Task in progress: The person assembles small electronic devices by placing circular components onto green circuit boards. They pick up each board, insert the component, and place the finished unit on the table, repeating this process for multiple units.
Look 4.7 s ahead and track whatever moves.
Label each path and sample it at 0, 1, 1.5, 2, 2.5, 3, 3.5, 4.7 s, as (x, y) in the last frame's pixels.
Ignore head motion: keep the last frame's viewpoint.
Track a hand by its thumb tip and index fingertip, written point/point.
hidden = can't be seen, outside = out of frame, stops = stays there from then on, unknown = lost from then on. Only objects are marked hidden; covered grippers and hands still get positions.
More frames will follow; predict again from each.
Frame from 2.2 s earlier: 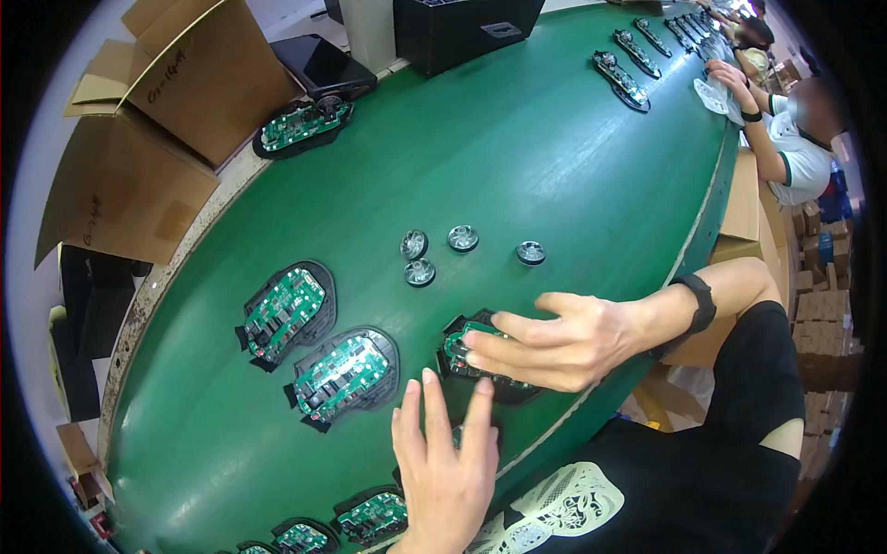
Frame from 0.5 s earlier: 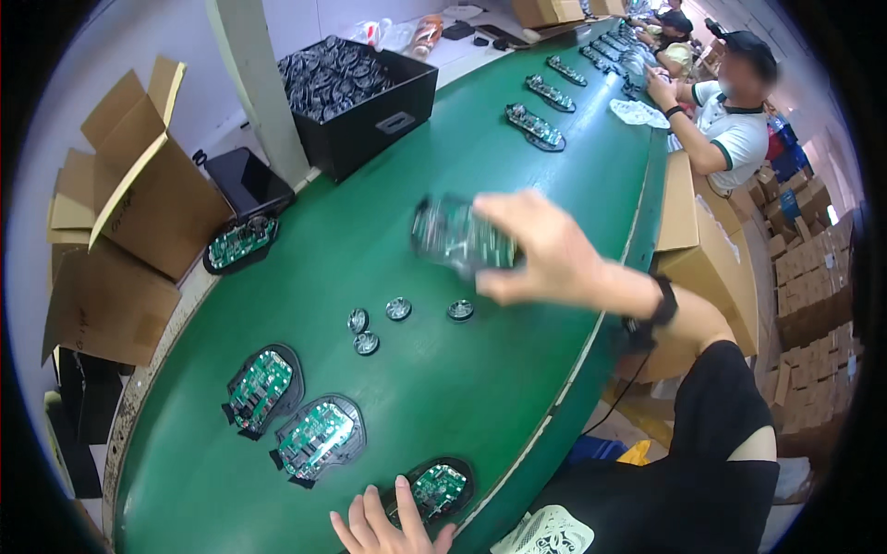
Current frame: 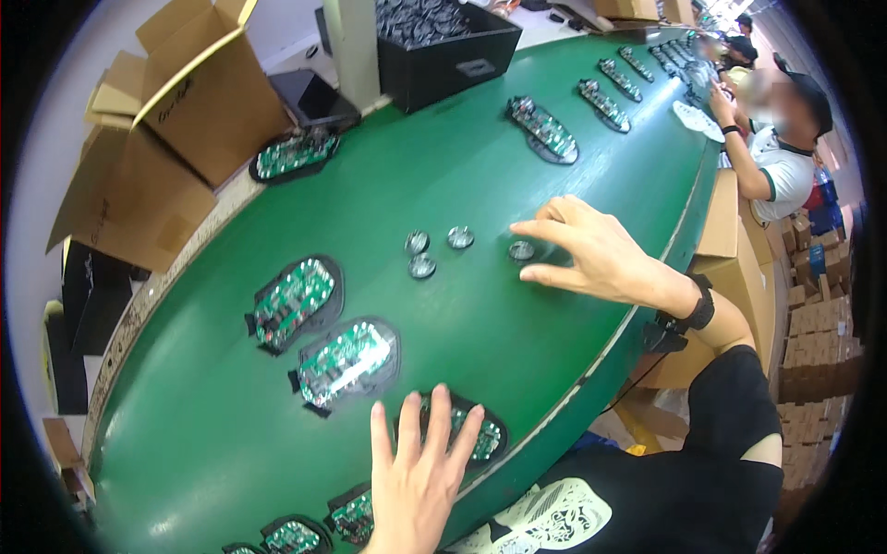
green circuit board in black mouse base: (460, 429) (463, 422) (463, 408) (465, 418) (472, 402) (455, 399) (462, 399) (389, 451)
round black scroll wheel: (521, 251) (457, 348) (420, 399) hidden hidden hidden (440, 394) (383, 450)
left hand: (449, 451)/(474, 406) (439, 453)/(461, 413) (443, 452)/(463, 411) (446, 448)/(463, 411) (446, 440)/(468, 401) (436, 441)/(455, 406) (438, 439)/(458, 402) (418, 472)/(370, 412)
right hand: (531, 274)/(521, 232) (455, 411)/(416, 390) (473, 401)/(426, 391) (475, 399)/(445, 378) (471, 394)/(450, 374) (465, 403)/(428, 377) (481, 393)/(446, 373) (403, 449)/(382, 431)

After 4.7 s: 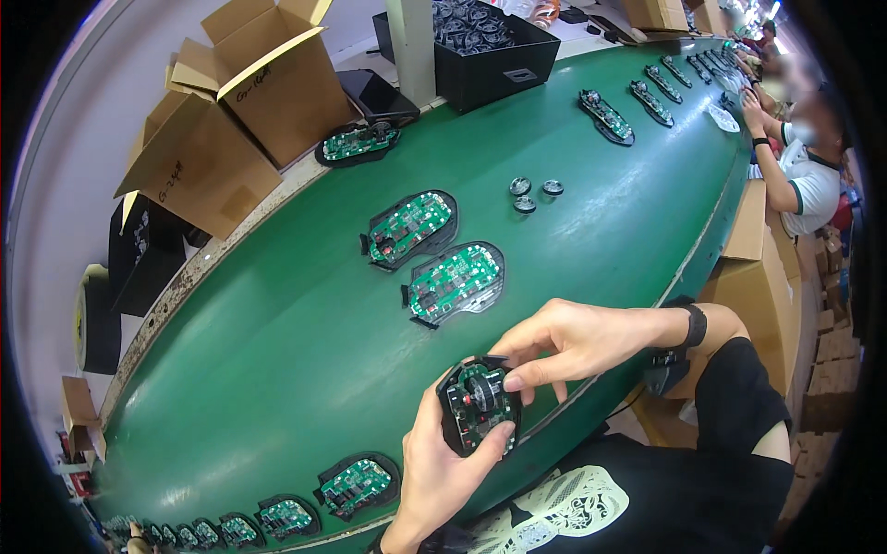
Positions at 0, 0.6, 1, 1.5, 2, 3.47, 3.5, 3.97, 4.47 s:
green circuit board in black mouse base: (480, 406) (474, 399) (474, 395) (473, 382) (474, 377) (452, 410) (451, 409) (447, 402) (434, 388)
round black scroll wheel: (481, 393) (467, 372) (466, 369) (460, 351) (462, 349) hidden hidden (409, 416) (396, 407)
left hand: (509, 426)/(461, 365) (507, 419)/(469, 366) (504, 415)/(466, 359) (494, 428)/(446, 348) (500, 410)/(450, 345) (455, 417)/(434, 400) (454, 414)/(432, 397) (439, 418)/(406, 358) (430, 401)/(400, 356)
right hand: (505, 387)/(477, 378) (493, 371)/(488, 381) (489, 369)/(479, 373) (485, 353)/(488, 361) (496, 384)/(470, 332) (483, 411)/(470, 392) (481, 408)/(467, 388) (461, 387)/(453, 383) (470, 353)/(450, 336)

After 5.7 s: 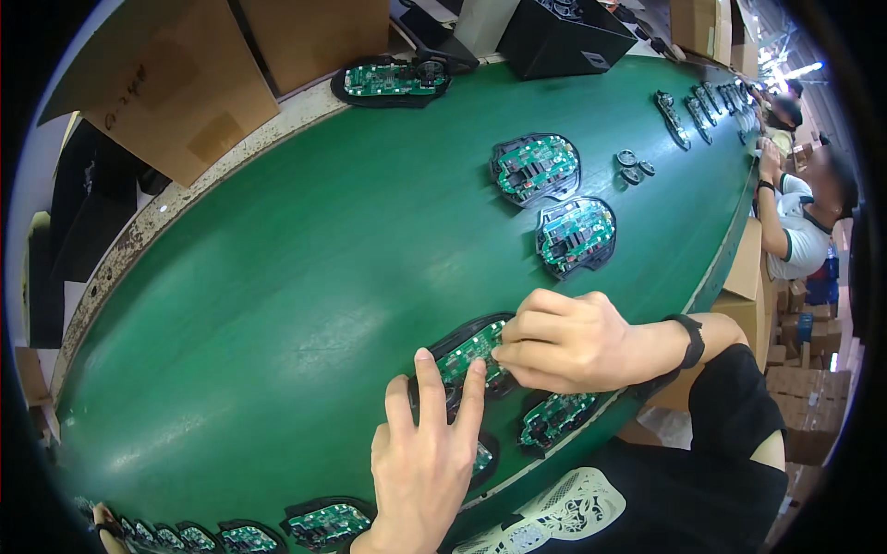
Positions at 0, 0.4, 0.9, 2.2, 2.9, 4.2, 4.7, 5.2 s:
green circuit board in black mouse base: (464, 360) (477, 350) (486, 347) (491, 373) (478, 432) (594, 173) (656, 135) (656, 140)
green circuit board in black mouse base: (535, 168) (535, 168) (535, 168) (535, 168) (535, 168) (535, 168) (535, 168) (507, 161)
green circuit board in black mouse base: (575, 234) (575, 234) (575, 234) (575, 234) (575, 234) (575, 234) (575, 234) (552, 222)
round black scroll wheel: (646, 169) (646, 169) (646, 169) (646, 169) (646, 169) (646, 169) (646, 169) (672, 168)
round black scroll wheel: (625, 158) (625, 158) (625, 158) (625, 158) (625, 158) (625, 158) (625, 158) (647, 162)
round black scroll wheel: (631, 175) (631, 175) (631, 175) (631, 175) (631, 175) (631, 175) (631, 175) (563, 201)
left hand: (444, 414)/(471, 363) (462, 403)/(485, 354) (457, 421)/(446, 343) (465, 399)/(465, 340) (449, 430)/(456, 418) (380, 417)/(310, 330) (415, 346)/(415, 256) (511, 259)/(531, 216)
right hand: (515, 361)/(513, 352) (522, 351)/(531, 345) (539, 347)/(513, 334) (503, 370)/(492, 347) (501, 417)/(495, 405) (603, 198)/(581, 160) (636, 145)/(646, 128) (588, 204)/(588, 180)

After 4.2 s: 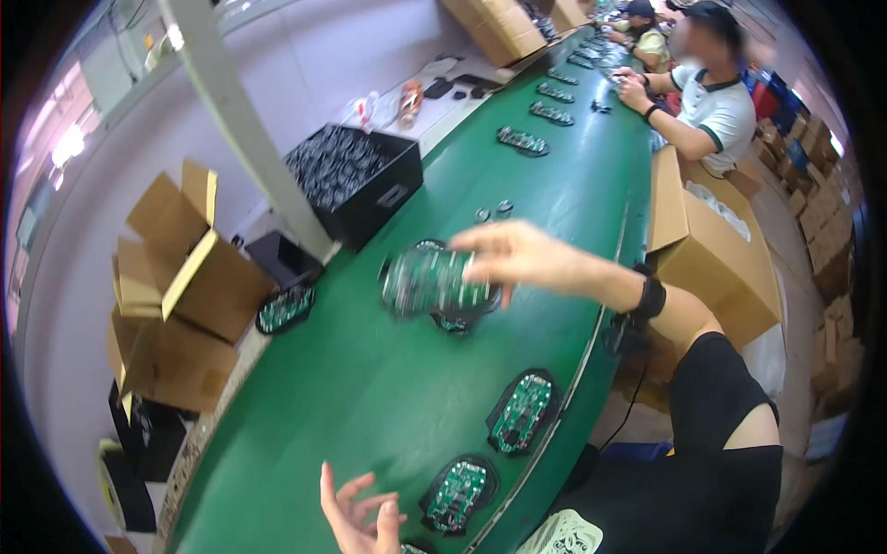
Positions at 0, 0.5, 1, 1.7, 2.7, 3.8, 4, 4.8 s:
green circuit board in black mouse base: (438, 281) (515, 178) (523, 178) stops
green circuit board in black mouse base: (427, 275) (427, 275) (407, 289) (255, 457) stops
green circuit board in black mouse base: (460, 317) (460, 317) (458, 314) (293, 465) stops
green circuit board in black mouse base: (523, 411) (523, 411) (523, 411) (523, 411) (509, 424) (466, 467) (469, 466) (469, 451)
round black scroll wheel: (504, 206) (504, 206) (506, 253) hidden (429, 348) hidden hidden (421, 446)
round black scroll wheel: (482, 215) (482, 215) (489, 252) hidden (396, 338) stops
round black scroll wheel: (498, 230) (498, 230) (456, 283) (382, 375) (391, 356) stops
left hand: (399, 500)/(330, 462) (400, 446)/(366, 392) (452, 351)/(450, 312) (370, 523)/(332, 480) (495, 460)/(503, 411) (476, 504)/(473, 474) (476, 503)/(474, 472) (486, 499)/(480, 466)
right hand: (475, 278)/(455, 254) (512, 190)/(513, 169) (495, 270)/(486, 251) (393, 398)/(361, 378) (449, 364)/(441, 345) (473, 466)/(428, 457) (472, 463)/(430, 455) (499, 455)/(458, 448)

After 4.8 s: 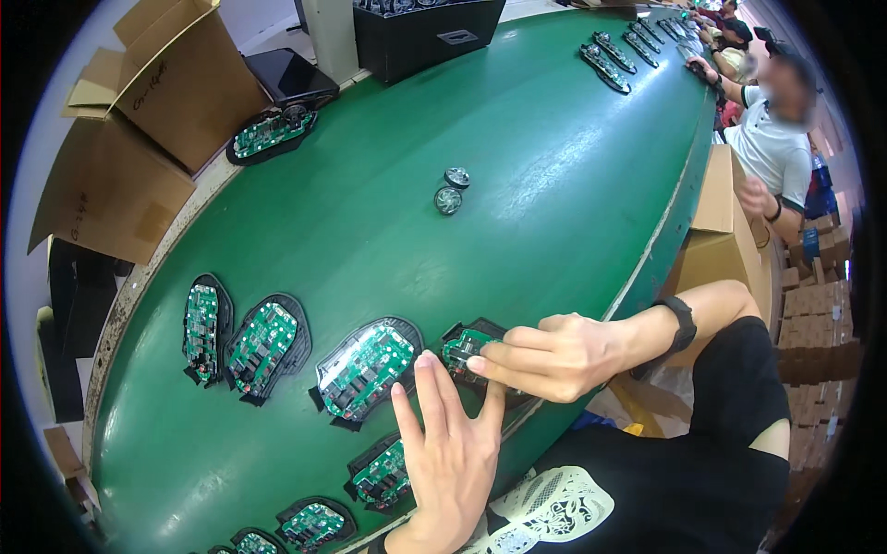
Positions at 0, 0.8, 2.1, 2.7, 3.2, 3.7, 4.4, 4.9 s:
green circuit board in black mouse base: (485, 357) (513, 362) (535, 354) (555, 342) (573, 335) (609, 230) (567, 74) (567, 74)
green circuit board in black mouse base: (367, 370) (367, 370) (367, 370) (367, 370) (367, 370) (367, 370) (487, 341) (492, 365)
round black scroll wheel: (459, 356) (477, 366) (493, 395) (511, 390) hidden hidden hidden hidden
round black scroll wheel: (457, 177) (457, 177) (457, 177) (457, 177) (457, 177) (457, 177) (524, 123) (498, 285)
left hand: (478, 414)/(485, 374) (477, 421)/(499, 372) (503, 435)/(528, 376) (509, 429)/(542, 368) (541, 431)/(569, 361) (445, 405)/(421, 329) (450, 380)/(478, 328) (505, 451)/(501, 370)
right hand: (513, 368)/(475, 352) (534, 362)/(498, 359) (571, 343)/(564, 333) (575, 359)/(575, 350) (598, 363)/(591, 338) (598, 294)/(587, 227) (532, 180)/(504, 161) (523, 336)/(482, 305)

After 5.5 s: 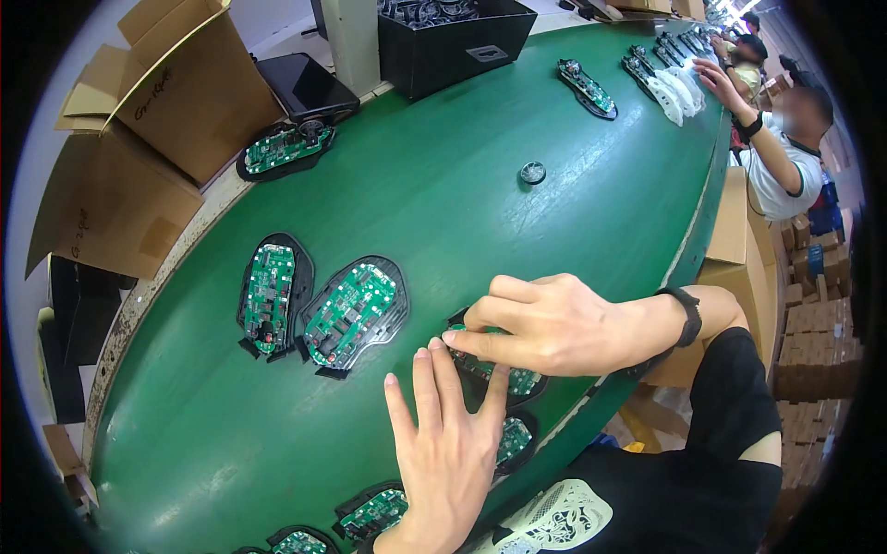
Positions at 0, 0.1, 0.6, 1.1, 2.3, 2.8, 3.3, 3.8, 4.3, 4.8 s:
green circuit board in black mouse base: (496, 363) (498, 361) (508, 362) (499, 341) (460, 383) (467, 379) (473, 447) (475, 458) (447, 425) (591, 115)
round black scroll wheel: (467, 334) (461, 335) hidden hidden (430, 410) (431, 404) hidden hidden hidden (571, 87)
left hand: (481, 408)/(494, 363) (482, 408)/(496, 363) (475, 411)/(507, 359) (478, 405)/(497, 368) (437, 438)/(465, 385) (430, 430)/(462, 382) (445, 458)/(443, 445) (448, 465)/(443, 460) (436, 437)/(430, 428) (474, 469)/(475, 424)
right hand: (497, 350)/(461, 332) (504, 351)/(472, 329) (514, 347)/(472, 321) (527, 364)/(499, 338) (505, 388)/(497, 377) (500, 382)/(487, 350) (485, 455)/(478, 444) (483, 466)/(480, 462) (470, 441)/(468, 422) (599, 117)/(601, 119)

